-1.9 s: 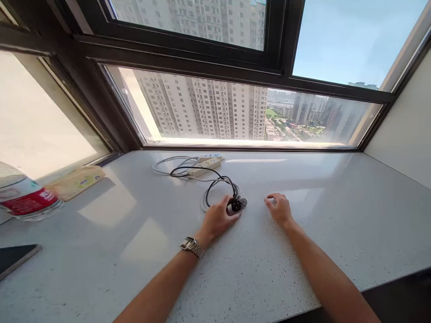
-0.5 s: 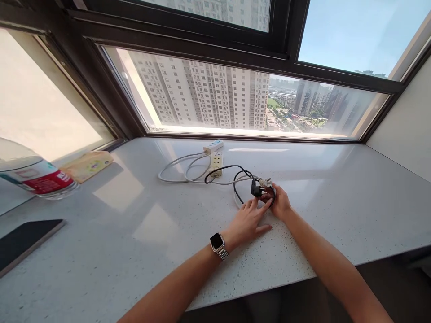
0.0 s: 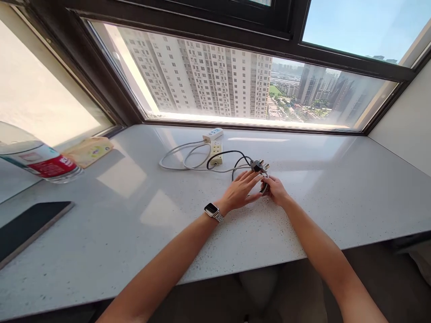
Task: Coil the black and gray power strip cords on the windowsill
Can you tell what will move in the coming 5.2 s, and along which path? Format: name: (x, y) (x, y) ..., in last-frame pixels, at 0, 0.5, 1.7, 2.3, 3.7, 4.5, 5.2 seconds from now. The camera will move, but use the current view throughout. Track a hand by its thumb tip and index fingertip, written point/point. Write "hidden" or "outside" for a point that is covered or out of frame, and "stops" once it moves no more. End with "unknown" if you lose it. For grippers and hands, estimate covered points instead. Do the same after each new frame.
cream power strip with black cord: (215, 152) (217, 154) (219, 149) (211, 146) (199, 142) stops
white power strip with gray cord: (213, 135) (215, 134) (211, 136) (215, 128) (204, 127) stops
left hand: (262, 195)/(264, 178) (258, 174)/(258, 167) (211, 150)/(217, 159) (235, 156)/(232, 157) (257, 186)/(247, 198) (255, 187)/(257, 189) (215, 175)/(211, 171)
right hand: (261, 176)/(263, 182) (269, 174)/(268, 179) (269, 192)/(277, 194) (304, 182)/(306, 185) (266, 178)/(274, 172) (269, 181)/(271, 177) (281, 177)/(283, 183)

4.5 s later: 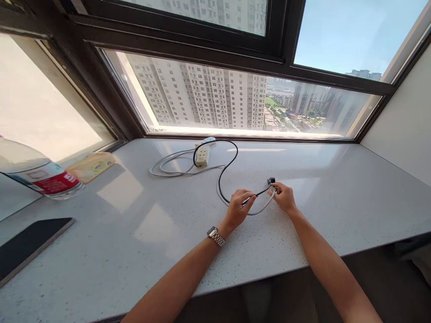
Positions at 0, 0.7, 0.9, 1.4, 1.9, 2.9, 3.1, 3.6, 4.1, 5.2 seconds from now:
cream power strip with black cord: (201, 155) (202, 157) (202, 158) (200, 155) (201, 155) (202, 155) (202, 155) (201, 154) (206, 153) (306, 177)
white power strip with gray cord: (208, 142) (206, 144) (206, 144) (199, 142) (200, 141) (206, 142) stops
left hand: (254, 196)/(256, 198) (216, 186)/(211, 182) (220, 193)/(215, 184) (253, 209)/(251, 199) (256, 211)/(252, 199) (200, 186)/(193, 181) (195, 180)/(190, 176) (179, 185)/(180, 182) (238, 175)/(234, 169) (96, 176)/(91, 196)
right hand: (268, 190)/(270, 186) (280, 185)/(281, 191) (275, 191)/(276, 192) (213, 182)/(217, 182) (202, 161)/(204, 147) (281, 184)/(282, 189) (281, 184)/(282, 184) (292, 179)/(295, 178) (285, 182)/(287, 170) (309, 183)/(314, 190)

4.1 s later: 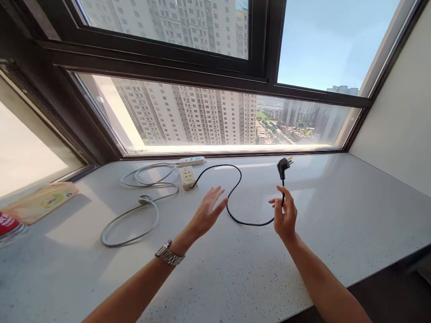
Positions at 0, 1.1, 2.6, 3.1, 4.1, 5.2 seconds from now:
cream power strip with black cord: (187, 177) (300, 194) (303, 198) (291, 202) (270, 224) (267, 251)
left hand: (225, 198)/(223, 189) (37, 220)/(27, 247) (247, 232)/(244, 238) (211, 202)/(201, 223) (100, 225)/(89, 253) (258, 226)/(245, 247)
right hand: (277, 201)/(279, 188) (304, 198)/(310, 205) (253, 213)/(242, 222) (243, 239)/(244, 242) (253, 237)/(257, 218) (263, 224)/(249, 213)

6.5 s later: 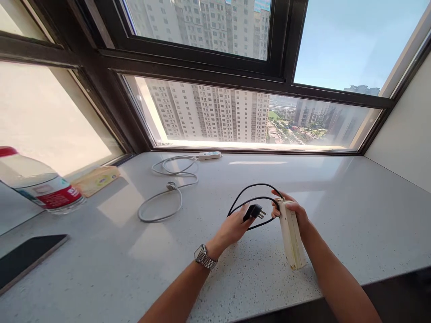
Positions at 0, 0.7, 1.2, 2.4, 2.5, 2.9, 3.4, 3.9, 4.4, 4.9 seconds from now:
cream power strip with black cord: (291, 235) (288, 243) (290, 238) (293, 237) (292, 237) (287, 235) (285, 235) (283, 244) (288, 239) (296, 226)
left hand: (257, 216)/(254, 214) (224, 188)/(231, 191) (227, 191)/(231, 195) (236, 209)/(250, 224) (249, 228)/(250, 230) (247, 248)/(255, 242) (248, 214)/(244, 216) (252, 210)/(245, 203) (220, 190)/(216, 196) (230, 202)/(226, 211)
right hand: (286, 206)/(272, 192) (264, 219)/(255, 207) (272, 211)/(263, 199) (272, 211)/(265, 203) (273, 210)/(266, 201) (274, 205)/(268, 197) (269, 204)/(265, 199) (262, 214)/(258, 211) (265, 210)/(264, 212) (283, 195)/(283, 199)

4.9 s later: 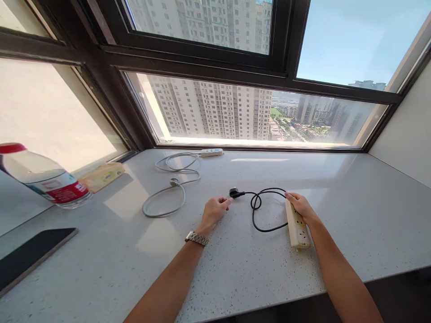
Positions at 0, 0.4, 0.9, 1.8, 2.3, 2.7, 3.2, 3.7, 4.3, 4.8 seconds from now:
cream power strip with black cord: (297, 223) (297, 220) (333, 195) (343, 198) stops
white power strip with gray cord: (211, 153) (211, 153) (211, 153) (211, 153) (213, 154) (217, 155) (216, 155) (216, 155) (218, 156) (209, 163)
left hand: (232, 198)/(228, 208) (235, 203)/(231, 209) (234, 204)/(231, 211) (240, 196)/(237, 203) (164, 177)/(166, 192) unknown
right hand: (285, 192)/(284, 197) (289, 191)/(288, 193) (350, 190)/(359, 195) (251, 222)/(253, 206) (267, 206)/(281, 208) (279, 195)/(292, 202) (255, 210)/(255, 219) (252, 224)/(251, 225) (267, 207)/(281, 209) (276, 189)/(280, 203)

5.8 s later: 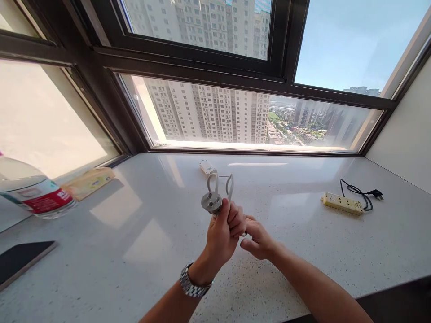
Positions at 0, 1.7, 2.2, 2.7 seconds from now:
white power strip with gray cord: (208, 170) (277, 190) (265, 198) (266, 201)
right hand: (240, 247)/(233, 243) (267, 196)/(278, 209) (262, 209)/(254, 220) (242, 228)/(245, 222)

